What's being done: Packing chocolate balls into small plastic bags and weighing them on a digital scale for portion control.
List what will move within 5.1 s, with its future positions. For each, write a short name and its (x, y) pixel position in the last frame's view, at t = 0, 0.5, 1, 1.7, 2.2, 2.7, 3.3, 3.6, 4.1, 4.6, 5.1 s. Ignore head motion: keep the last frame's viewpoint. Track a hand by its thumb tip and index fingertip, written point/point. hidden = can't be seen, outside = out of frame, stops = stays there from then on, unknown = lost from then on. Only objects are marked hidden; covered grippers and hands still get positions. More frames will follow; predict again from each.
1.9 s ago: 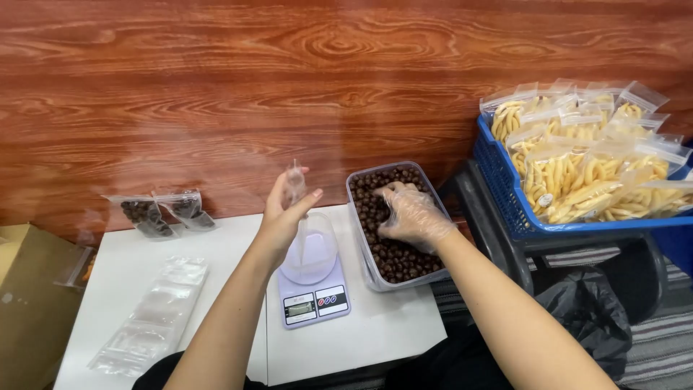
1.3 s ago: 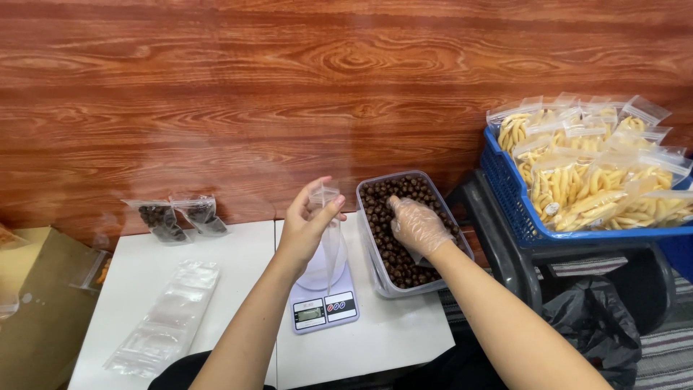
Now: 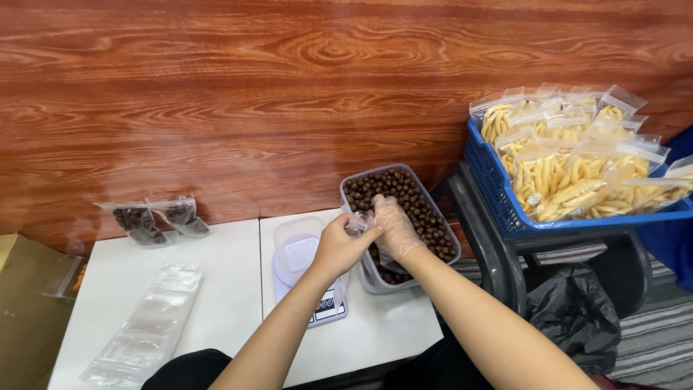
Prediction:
small clear zip bag: (351, 247) (344, 227) (363, 211) (387, 202) (391, 200) (393, 202) (371, 228) (367, 224) (368, 226) (368, 217) (383, 208)
left hand: (384, 228)/(363, 223) (372, 212)/(348, 200) (385, 212)/(368, 186) (409, 209)/(387, 183) (411, 208)/(391, 180) (410, 212)/(390, 179) (380, 248)/(367, 217) (380, 243)/(366, 214) (378, 247)/(366, 216) (382, 237)/(367, 206) (401, 214)/(385, 192)
right hand: (370, 214)/(374, 210) (376, 192)/(375, 198) (392, 167)/(390, 183) (426, 138)/(417, 157) (430, 150)/(407, 167) (420, 159)/(380, 149) (428, 220)/(426, 216) (428, 214)/(426, 214) (383, 242)/(393, 213) (400, 210)/(394, 207) (409, 159)/(410, 175)

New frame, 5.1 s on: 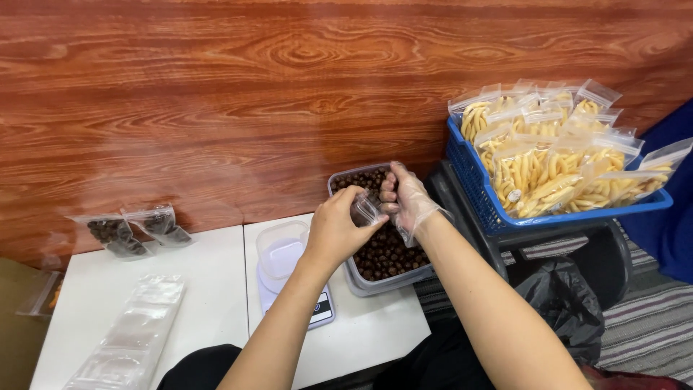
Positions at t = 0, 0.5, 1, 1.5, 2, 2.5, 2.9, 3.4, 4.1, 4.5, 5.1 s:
small clear zip bag: (365, 212) (373, 207) (375, 205) (375, 206) (327, 214) (324, 218) (315, 216) (330, 252) (311, 258) (282, 232) (273, 262)
left hand: (383, 217)/(367, 195) (391, 216)/(374, 191) (395, 218)/(374, 188) (394, 215)/(372, 192) (367, 205)/(350, 179) (368, 223)/(365, 192) (355, 217)/(355, 187) (338, 219)/(370, 255) (348, 230)/(351, 231) (278, 192)/(273, 180) (265, 203)/(262, 194)
right hand: (391, 161)/(393, 177) (398, 160)/(390, 158) (402, 162)/(388, 160) (401, 173)/(359, 165) (361, 202)/(351, 194) (360, 214)/(346, 210) (361, 201)/(350, 219) (359, 228)/(345, 243) (338, 254)/(322, 247) (316, 218)/(303, 211) (302, 256)/(293, 256)

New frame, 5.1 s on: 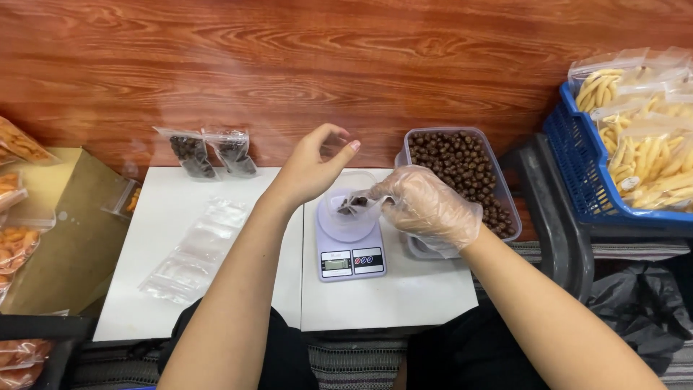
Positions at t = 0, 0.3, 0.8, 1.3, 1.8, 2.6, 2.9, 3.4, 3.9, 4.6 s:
small clear zip bag: (353, 205) (354, 206) (356, 205) (388, 161) (409, 171) (388, 193) (396, 224) (401, 222) (412, 179) (445, 159)
left hand: (358, 143)/(351, 134) (359, 148)/(353, 141) (358, 153)/(354, 145) (393, 204)/(391, 126) (405, 197)/(399, 151) (403, 133)/(404, 138) (444, 186)/(426, 192) (464, 186)/(434, 185) (457, 149)/(427, 133) (480, 135)/(447, 113)
right hand: (384, 204)/(373, 203) (390, 200)/(379, 201) (383, 210)/(367, 197) (398, 168)/(390, 161) (415, 162)/(413, 157) (476, 148)/(450, 140) (427, 197)/(435, 161) (423, 181)/(436, 174) (448, 156)/(442, 158) (457, 142)/(458, 152)

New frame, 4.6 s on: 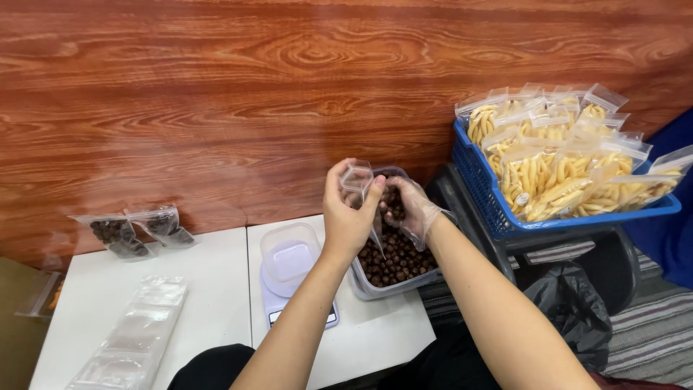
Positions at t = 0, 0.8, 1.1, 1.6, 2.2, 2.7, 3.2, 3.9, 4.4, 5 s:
small clear zip bag: (361, 204) (395, 199) (404, 193) (403, 194) (409, 193) (409, 188) (377, 189) (355, 211) (351, 214) (318, 202)
left hand: (384, 179)/(355, 161) (418, 203)/(395, 169) (423, 204)/(399, 169) (425, 205)/(399, 170) (430, 207)/(407, 168) (432, 191)/(409, 158) (402, 168)/(377, 145) (382, 226)/(367, 197) (383, 224)/(370, 194) (311, 154)/(313, 150)
right hand: (382, 180)/(385, 189) (432, 122)/(421, 143) (435, 137)/(429, 148) (441, 152)/(421, 153) (443, 154)/(407, 150) (442, 149)/(414, 143) (419, 158)/(408, 147) (375, 207)/(361, 199) (365, 198)/(346, 210) (369, 246)/(367, 217)

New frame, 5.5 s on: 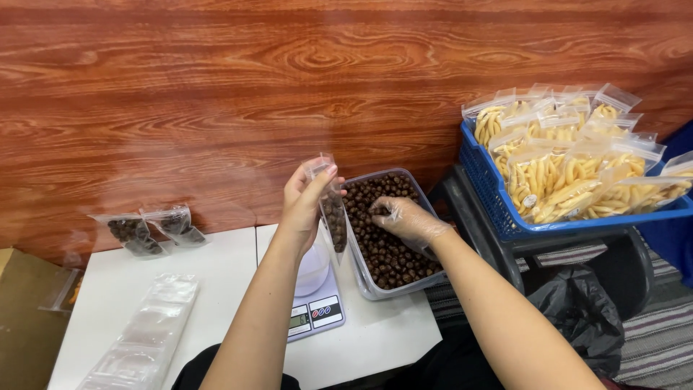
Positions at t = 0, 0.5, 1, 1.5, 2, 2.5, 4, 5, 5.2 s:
small clear zip bag: (330, 209) (351, 199) (362, 207) (377, 213) (411, 200) (414, 201) (323, 216) (327, 267) (326, 257)
left hand: (334, 168)/(328, 160) (379, 188)/(355, 168) (387, 192)/(356, 169) (408, 206)/(379, 180) (436, 209)/(413, 177) (436, 210)/(414, 178) (361, 218)/(344, 188) (353, 219)/(372, 243) (354, 229)/(358, 241)
right hand: (375, 217)/(372, 210) (388, 194)/(381, 199) (392, 182)/(388, 194) (404, 157)/(402, 178) (451, 119)/(446, 146) (470, 137)/(446, 158) (350, 214)/(345, 198) (371, 246)/(352, 244) (379, 241)/(354, 243)

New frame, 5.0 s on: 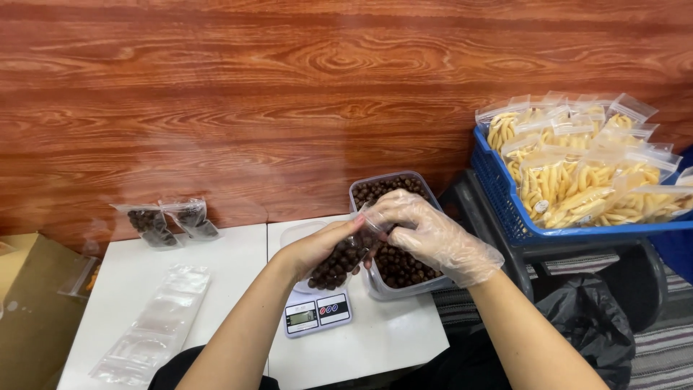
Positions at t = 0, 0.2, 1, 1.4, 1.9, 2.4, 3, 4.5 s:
small clear zip bag: (340, 258) (339, 249) (334, 265) (320, 253) (304, 239) (303, 259) (303, 259) (348, 217)
left hand: (367, 213)/(384, 239) (367, 223)/(370, 236) (369, 220)/(376, 242) (351, 214)/(361, 225) (257, 175)/(264, 171) (261, 175)/(269, 172) (261, 177)/(271, 175) (359, 180)/(353, 181)
right hand: (385, 240)/(366, 237) (392, 235)/(367, 237) (373, 253)/(365, 254) (347, 230)/(340, 223) (320, 239)/(314, 230) (333, 240)/(324, 234) (340, 236)/(331, 230) (392, 238)/(396, 216)

